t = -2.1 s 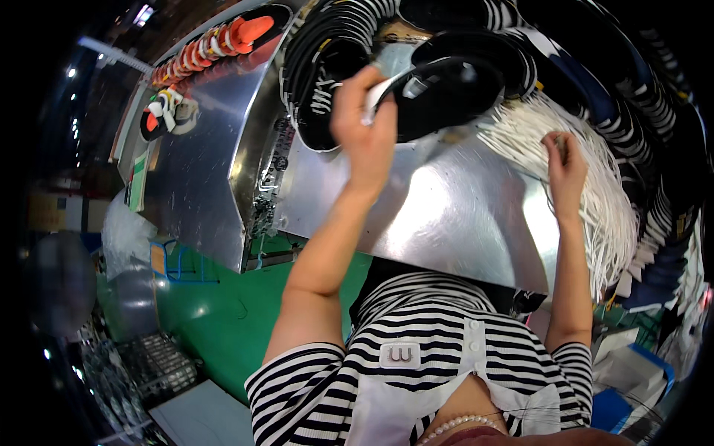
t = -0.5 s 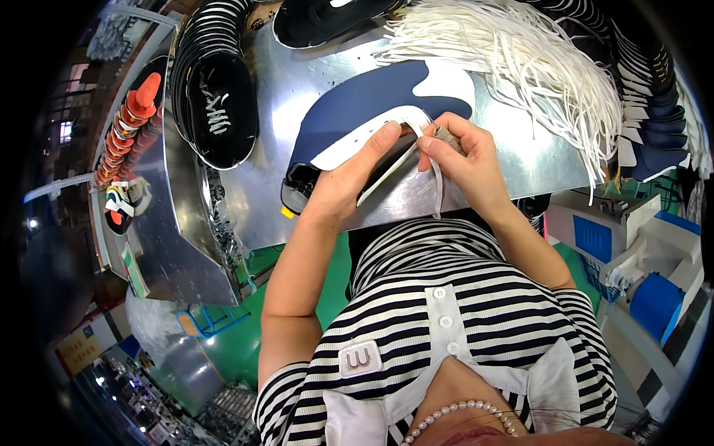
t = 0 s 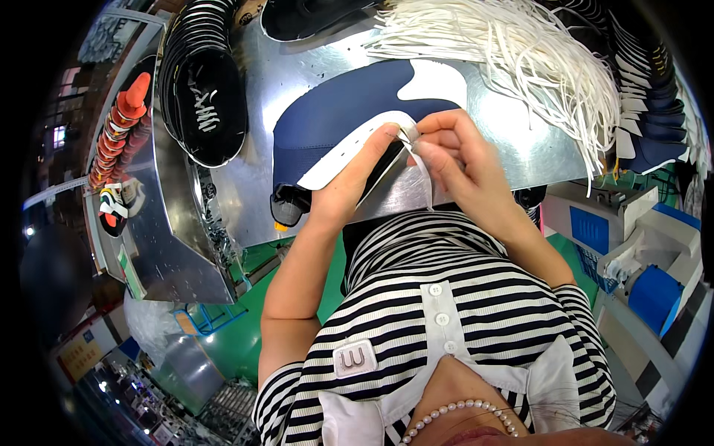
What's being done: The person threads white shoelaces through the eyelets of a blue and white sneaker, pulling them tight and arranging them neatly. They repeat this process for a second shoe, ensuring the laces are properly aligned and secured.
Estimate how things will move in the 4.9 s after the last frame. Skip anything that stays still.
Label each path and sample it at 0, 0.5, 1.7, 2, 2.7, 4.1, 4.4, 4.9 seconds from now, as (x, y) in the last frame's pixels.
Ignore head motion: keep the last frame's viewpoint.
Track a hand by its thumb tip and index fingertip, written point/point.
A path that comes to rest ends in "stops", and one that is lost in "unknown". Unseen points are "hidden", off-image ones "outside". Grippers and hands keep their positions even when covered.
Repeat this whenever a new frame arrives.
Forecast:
navy and white sneaker upper: (366, 128) (354, 139) (354, 120) (329, 88) (373, 129) (378, 135) (380, 128) (363, 117)
white shoelace: (422, 169) (410, 176) (402, 147) (399, 131) (426, 122) (411, 101) (406, 100) (422, 108)
lacing hook tool with taped handle: (417, 136) (431, 142) (467, 108) (450, 197) (442, 70) (433, 141) (426, 138) (486, 147)
left hand: (389, 130)/(391, 126) (390, 142)/(390, 134) (380, 157)/(377, 138) (354, 130)/(344, 103) (401, 141)/(389, 125) (403, 119)/(384, 124) (401, 134)/(389, 128) (383, 156)/(397, 139)
right hand: (418, 146)/(416, 143) (425, 142)/(427, 138) (441, 110)/(439, 108) (436, 208)/(443, 206) (419, 85)/(417, 84) (431, 146)/(435, 139) (422, 142)/(429, 138) (472, 142)/(475, 127)

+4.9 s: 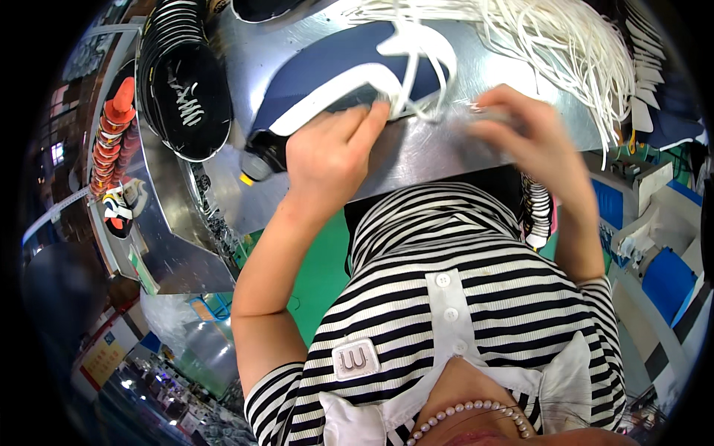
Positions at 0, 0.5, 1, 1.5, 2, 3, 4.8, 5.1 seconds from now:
navy and white sneaker upper: (348, 87) (353, 94) (364, 94) (407, 82) (420, 92) (405, 95) (405, 96) (397, 98)
white shoelace: (415, 72) (417, 157) (423, 155) (310, 91) (456, 116) (445, 111) stops
lacing hook tool with taped handle: (491, 114) (476, 64) (480, 71) (532, 78) (516, 68) (462, 79) (473, 56) (445, 54)
left hand: (375, 129)/(388, 109) (403, 106)/(398, 118) (378, 97)/(379, 96) (176, 127)/(172, 125) (381, 85)/(381, 85) (425, 71)/(419, 83) (423, 98)/(423, 94) (423, 96)/(416, 84)
right hand: (475, 109)/(478, 91) (442, 76)/(458, 53) (449, 73)/(461, 63) (503, 75)/(506, 70) (501, 67)/(510, 63) (441, 82)/(450, 62) (465, 68)/(464, 56) (441, 58)/(446, 47)

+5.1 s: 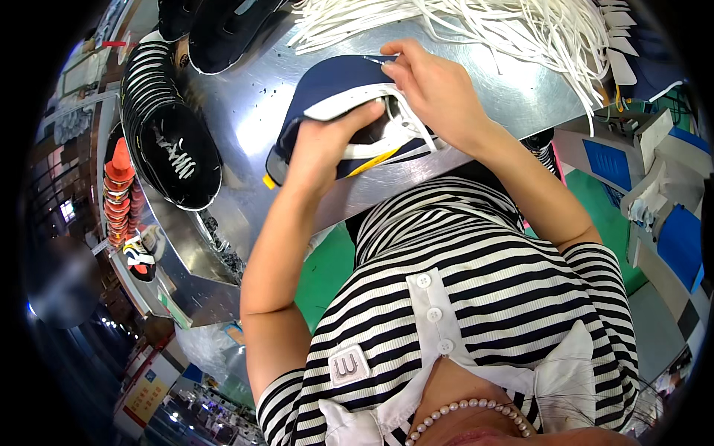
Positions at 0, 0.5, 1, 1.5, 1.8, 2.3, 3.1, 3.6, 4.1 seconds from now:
navy and white sneaker upper: (355, 118) (357, 124) (356, 119) (353, 120) (353, 120) (365, 138) (354, 143) (348, 132) (347, 108)
white shoelace: (408, 120) (383, 121) (381, 113) (370, 105) (377, 112) (391, 129) (385, 147) (381, 129) (377, 90)
lacing hook tool with taped handle: (390, 61) (403, 96) (415, 134) (380, 132) (390, 130) (411, 31) (398, 124) (412, 111) (445, 103)
left hand: (378, 111)/(373, 98) (359, 159)/(354, 153) (377, 139)/(354, 131) (385, 148)/(367, 136) (387, 156)/(369, 151) (387, 167)/(350, 133) (358, 135)/(324, 117) (346, 127)/(313, 108) (377, 154)/(341, 115)
right hand: (387, 67)/(391, 53) (384, 59)/(385, 42) (411, 141)/(411, 123) (391, 136)/(397, 119) (387, 137)/(380, 126) (373, 74)/(360, 65) (385, 130)/(388, 117) (400, 125)/(407, 104) (422, 111)/(426, 99)

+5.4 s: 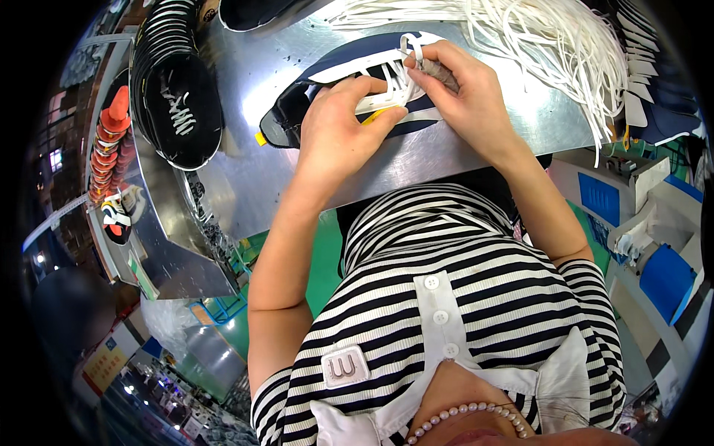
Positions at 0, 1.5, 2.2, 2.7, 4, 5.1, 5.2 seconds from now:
navy and white sneaker upper: (363, 87) (359, 100) (360, 110) (391, 109) (363, 119) (370, 120) (371, 112)
white shoelace: (402, 72) (395, 136) (412, 142) (437, 117) (409, 119) (390, 118) (393, 112)
lacing hook tool with taped handle: (437, 72) hidden (407, 103) hidden (411, 72) (431, 84) (442, 79)
left hand: (398, 111)/(379, 91) (376, 133)/(379, 127) (393, 143)/(395, 138) (412, 150)/(410, 142) (389, 106)/(365, 85) (357, 111)/(352, 91) (367, 108)/(353, 84)
right hand: (416, 75)/(416, 64) (405, 117)/(393, 100) (413, 120)/(406, 105) unknown

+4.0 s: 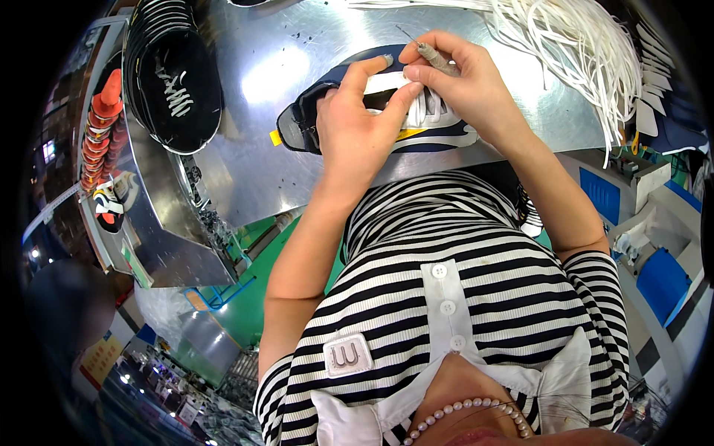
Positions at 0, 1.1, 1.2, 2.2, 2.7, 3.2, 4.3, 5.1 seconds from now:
navy and white sneaker upper: (379, 103) (389, 104) (391, 96) (401, 89) (392, 87) (380, 86) (387, 99) (203, 124)
white shoelace: (428, 106) (411, 104) (415, 98) (405, 103) (420, 94) (404, 77) (422, 93) (220, 92)
lacing hook tool with taped handle: (435, 58) (455, 71) (466, 68) (440, 181) (463, 125) (437, 96) (458, 49) (425, 53)
left hand: (408, 91)/(382, 67) (374, 94)/(369, 73) (386, 91)/(370, 65) (380, 65)/(365, 49) (391, 129)/(373, 96) (399, 114)/(378, 99) (400, 145)/(392, 123) (222, 157)/(203, 117)
right hand: (407, 70)/(404, 61) (452, 79)/(447, 60) (450, 78)/(446, 58) (420, 153)/(407, 147) (432, 124)/(436, 120) (404, 96)/(408, 87) (442, 49)/(447, 35) (420, 61)/(414, 56)

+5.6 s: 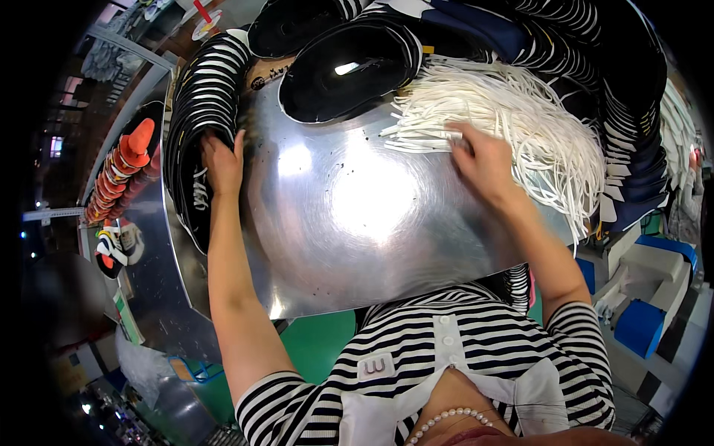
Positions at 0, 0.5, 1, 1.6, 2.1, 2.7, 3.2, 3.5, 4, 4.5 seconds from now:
navy and white sneaker upper: (201, 184) (226, 191) stops
white shoelace: (200, 187) (215, 193) stops
lacing hook tool with taped handle: (463, 143) hidden hidden (428, 198) (451, 217) (443, 219) (508, 178) (479, 156) (463, 266) (471, 207)
navy and white sneaker upper: (348, 71) (339, 74) (366, 216) (370, 223) (398, 223) (390, 229) (380, 226) (386, 196) (395, 184) (399, 226)
white shoelace: hidden (500, 151) (534, 325) (430, 242) (450, 260) (448, 264) (435, 264) (441, 251) (429, 201) (446, 212)
left hand: (241, 132)/(209, 131) (290, 105)/(277, 110) (457, 237)/(456, 213) (379, 187)/(397, 199) (418, 212)/(426, 203) (419, 219)/(421, 210) (397, 214)/(404, 209) (410, 236)/(391, 205) (391, 212)/(383, 198) (398, 237)/(386, 223)
right hand: (453, 144)/(450, 130) (473, 100)/(459, 76) (697, 298)/(695, 295) (408, 202)/(410, 186) (429, 221)/(440, 202) (445, 227)/(446, 216) (477, 195)/(482, 166) (455, 166)/(460, 147) (452, 278)/(462, 275) (448, 217)/(443, 204)

